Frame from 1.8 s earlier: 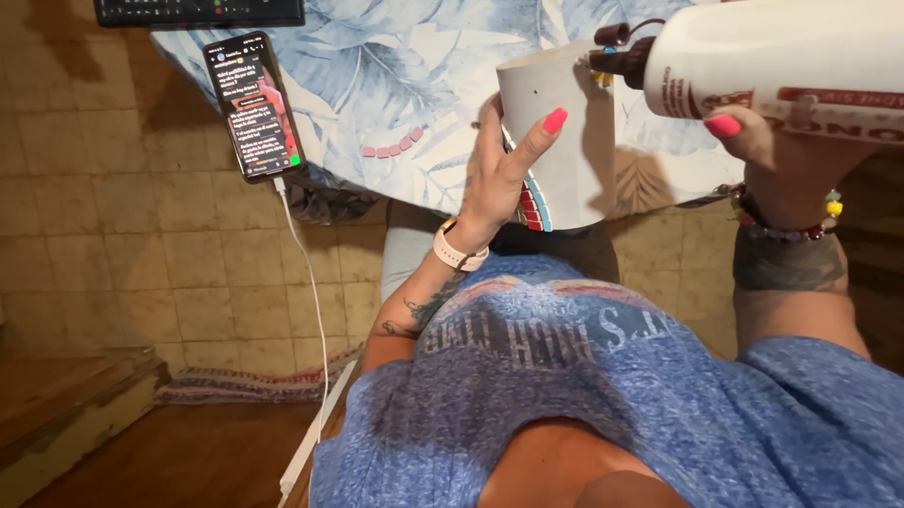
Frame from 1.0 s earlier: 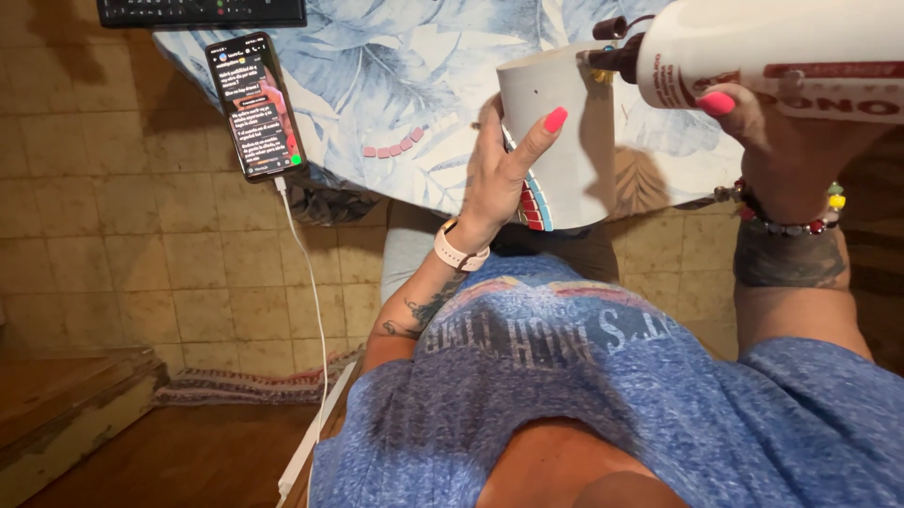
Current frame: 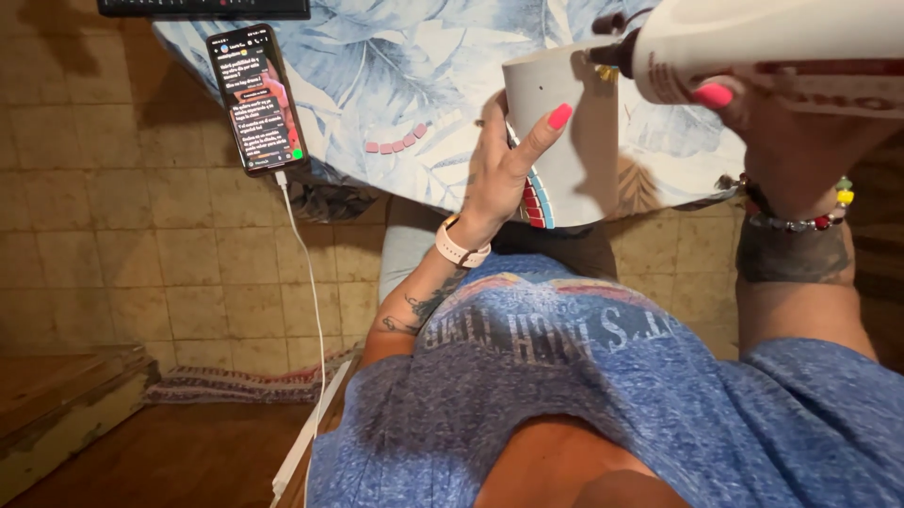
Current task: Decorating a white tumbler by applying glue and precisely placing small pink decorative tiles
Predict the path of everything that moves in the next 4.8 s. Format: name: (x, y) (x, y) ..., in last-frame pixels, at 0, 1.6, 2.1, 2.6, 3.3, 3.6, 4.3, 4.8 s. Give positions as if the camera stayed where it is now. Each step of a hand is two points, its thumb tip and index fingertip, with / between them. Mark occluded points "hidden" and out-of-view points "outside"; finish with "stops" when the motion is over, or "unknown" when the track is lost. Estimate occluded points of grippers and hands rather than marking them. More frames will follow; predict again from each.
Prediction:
white tumbler with mosaic decorations: (564, 135) (555, 134) (554, 135) stops
white glue bottle with dark nozzle: (767, 54) (749, 47) (750, 48) (754, 45) (748, 61) (743, 59) (741, 63) (742, 76)
left hand: (558, 117)/(525, 84) (547, 112)/(522, 83) (544, 113)/(520, 84) (541, 109)/(518, 82) (537, 113)/(524, 84) (535, 106)/(524, 78) (526, 105)/(516, 78) (528, 107)/(526, 80)
right hand: (708, 84)/(853, 28) (694, 74)/(860, 41) (709, 92)/(823, 22) (842, 87)/(779, 28) (700, 72)/(683, 100) (670, 101)/(712, 78) (672, 96)/(669, 112) (671, 77)/(692, 97)

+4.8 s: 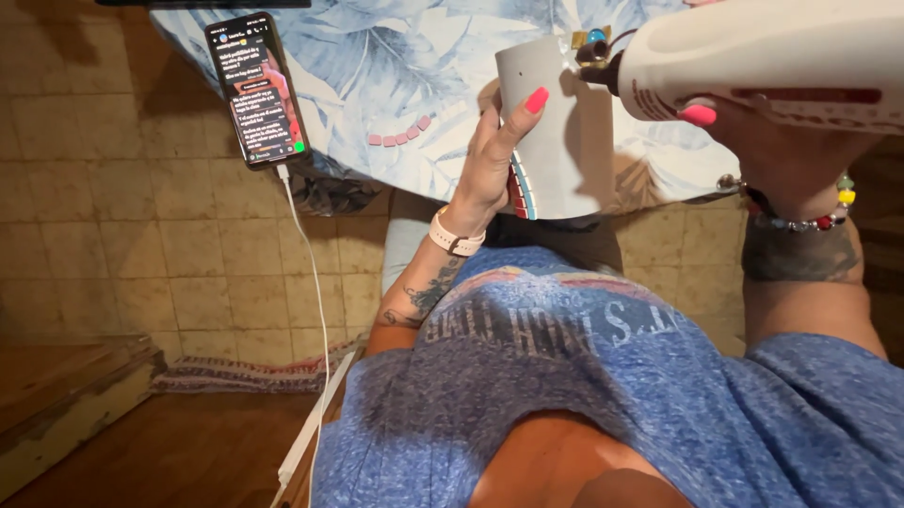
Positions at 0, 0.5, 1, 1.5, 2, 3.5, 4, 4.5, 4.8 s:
small pink tile: (374, 140) (374, 140) (374, 140) (374, 140) (374, 140) hidden hidden hidden (623, 84)
left hand: (539, 101)/(536, 72) (536, 99)/(532, 74) (527, 101)/(518, 79) (520, 100)/(527, 80) (511, 100)/(526, 80) (522, 111)/(535, 71) (530, 117)/(535, 77) (534, 108)/(525, 82) (539, 105)/(527, 68)
right hand: (684, 67)/(707, 88) (706, 108)/(746, 16) (715, 108)/(883, 61) (713, 111)/(869, 83) (719, 95)/(891, 65) unknown

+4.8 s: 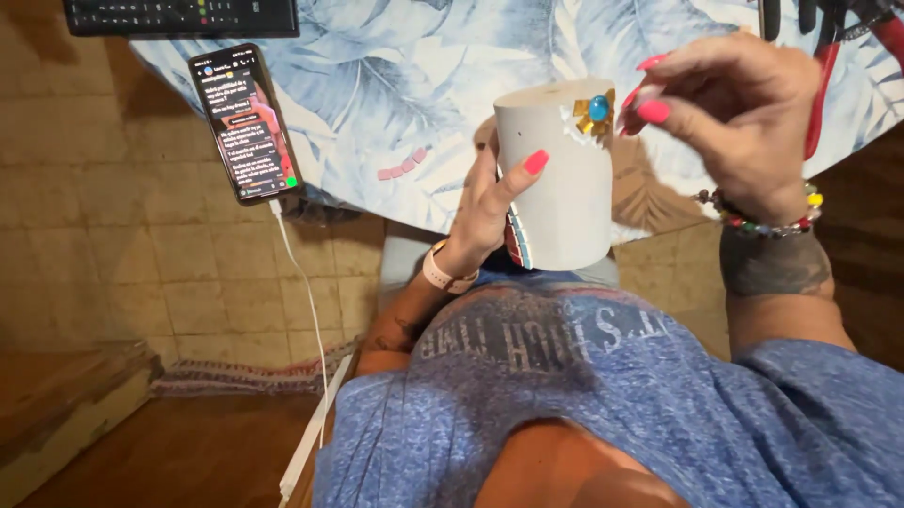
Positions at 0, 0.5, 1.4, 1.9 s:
small pink tile: (626, 124) (582, 125) stops
right hand: (641, 109)/(651, 71) (587, 122)/(586, 98) (574, 124)/(578, 102) (568, 125)/(574, 103)

